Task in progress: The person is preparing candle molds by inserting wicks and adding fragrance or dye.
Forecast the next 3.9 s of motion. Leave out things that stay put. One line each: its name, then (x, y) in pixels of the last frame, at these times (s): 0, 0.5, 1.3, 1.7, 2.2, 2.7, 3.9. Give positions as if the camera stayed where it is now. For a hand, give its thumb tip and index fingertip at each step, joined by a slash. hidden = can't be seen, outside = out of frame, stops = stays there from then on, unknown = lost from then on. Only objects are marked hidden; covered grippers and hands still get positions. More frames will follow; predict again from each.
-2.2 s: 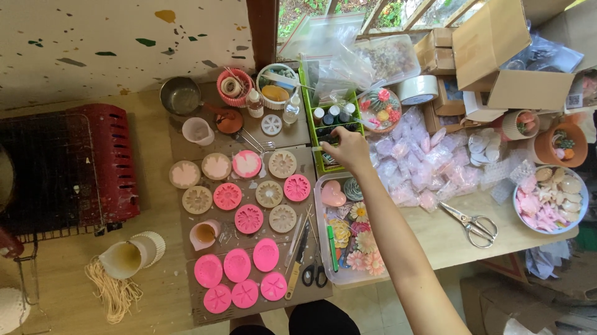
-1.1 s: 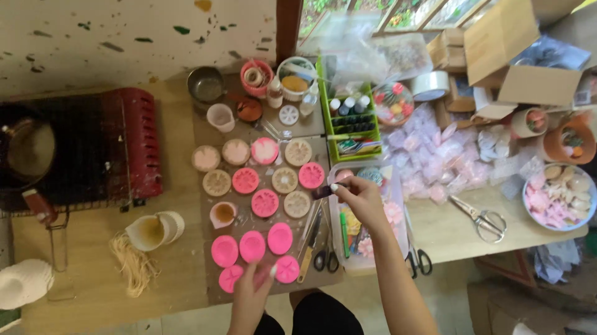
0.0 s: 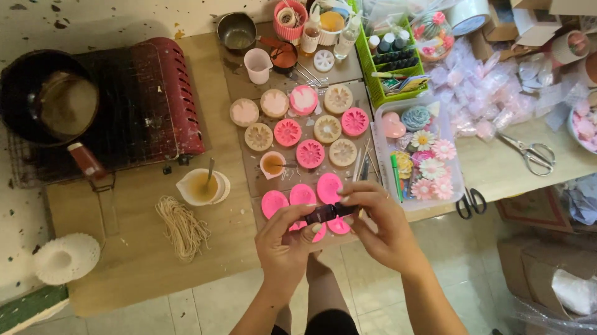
small dark dye bottle: (321, 215) (318, 204) (290, 206) (267, 209) (257, 205) (254, 201) (259, 172)
black bottle cap: (344, 208) (336, 199) (341, 176) (342, 79) (322, 85) stops
small metal stirring spoon: (286, 166) (286, 166) (286, 166) (286, 166) (286, 166) (281, 179) (305, 170)
left hand: (319, 223)/(311, 206) (315, 211)/(311, 197) (281, 214)/(284, 200) (261, 216)/(265, 202) (244, 210)/(262, 205) (246, 205)/(257, 200) (263, 173)/(257, 173)
right hand: (348, 213)/(348, 196) (348, 203)/(345, 189) (349, 182)/(344, 171) (346, 82)/(348, 77) (334, 140)/(330, 127) (291, 188)/(286, 170) (338, 172)/(329, 169)

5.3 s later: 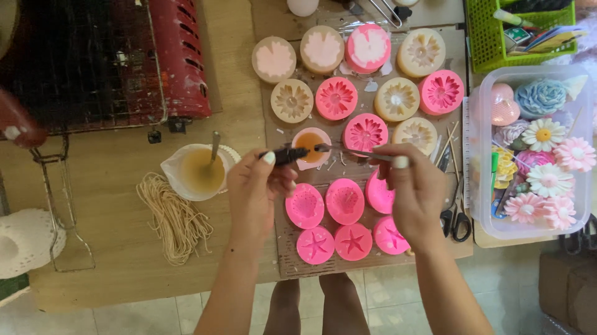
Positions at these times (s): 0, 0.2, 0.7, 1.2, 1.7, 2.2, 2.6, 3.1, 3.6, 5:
small dark dye bottle: (285, 155) (279, 187) (276, 203) (276, 207) (276, 206) (276, 207) (278, 206) (317, 264) (470, 157) (554, 64)
black bottle cap: (402, 13) (402, 13) (402, 13) (402, 13) (402, 13) (402, 13) (402, 13) (403, 9) outside outside
small metal stirring spoon: (359, 153) (327, 156) (315, 153) (317, 153) (319, 153) (320, 160) (321, 145) (305, 144) hidden hidden
left hand: (268, 157)/(279, 156) (260, 180)/(277, 180) (261, 196)/(280, 205) (263, 198)/(281, 208) (262, 198)/(281, 208) (263, 199)/(281, 207) (265, 201)/(283, 205) (297, 257)/(320, 256) (448, 161)/(463, 159) (570, 71)/(543, 55)
right hand: (404, 152)/(384, 147) (346, 160)/(338, 148) (324, 159)/(314, 149) (319, 162)/(309, 151) (327, 163)/(319, 153) (330, 166)/(319, 157) (330, 152)/(321, 141) (400, 24)/(400, 6) outside (596, 57)/(575, 54)

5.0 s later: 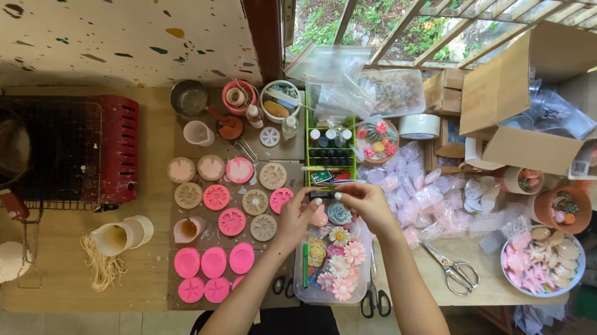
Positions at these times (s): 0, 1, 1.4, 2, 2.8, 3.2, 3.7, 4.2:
left hand: (318, 203)/(314, 188) (246, 258)/(250, 272) (209, 257)/(189, 236) (213, 233)/(203, 213) (208, 236)/(199, 216) (208, 240)/(194, 212) (200, 240)/(189, 215) (198, 239)/(189, 216)
right hand: (340, 195)/(338, 189) (257, 228)/(257, 219) (203, 230)/(200, 222) (183, 235)/(183, 230) (187, 234)/(189, 230) (184, 240)/(189, 237) (184, 237)/(187, 234) (187, 239)/(191, 237)

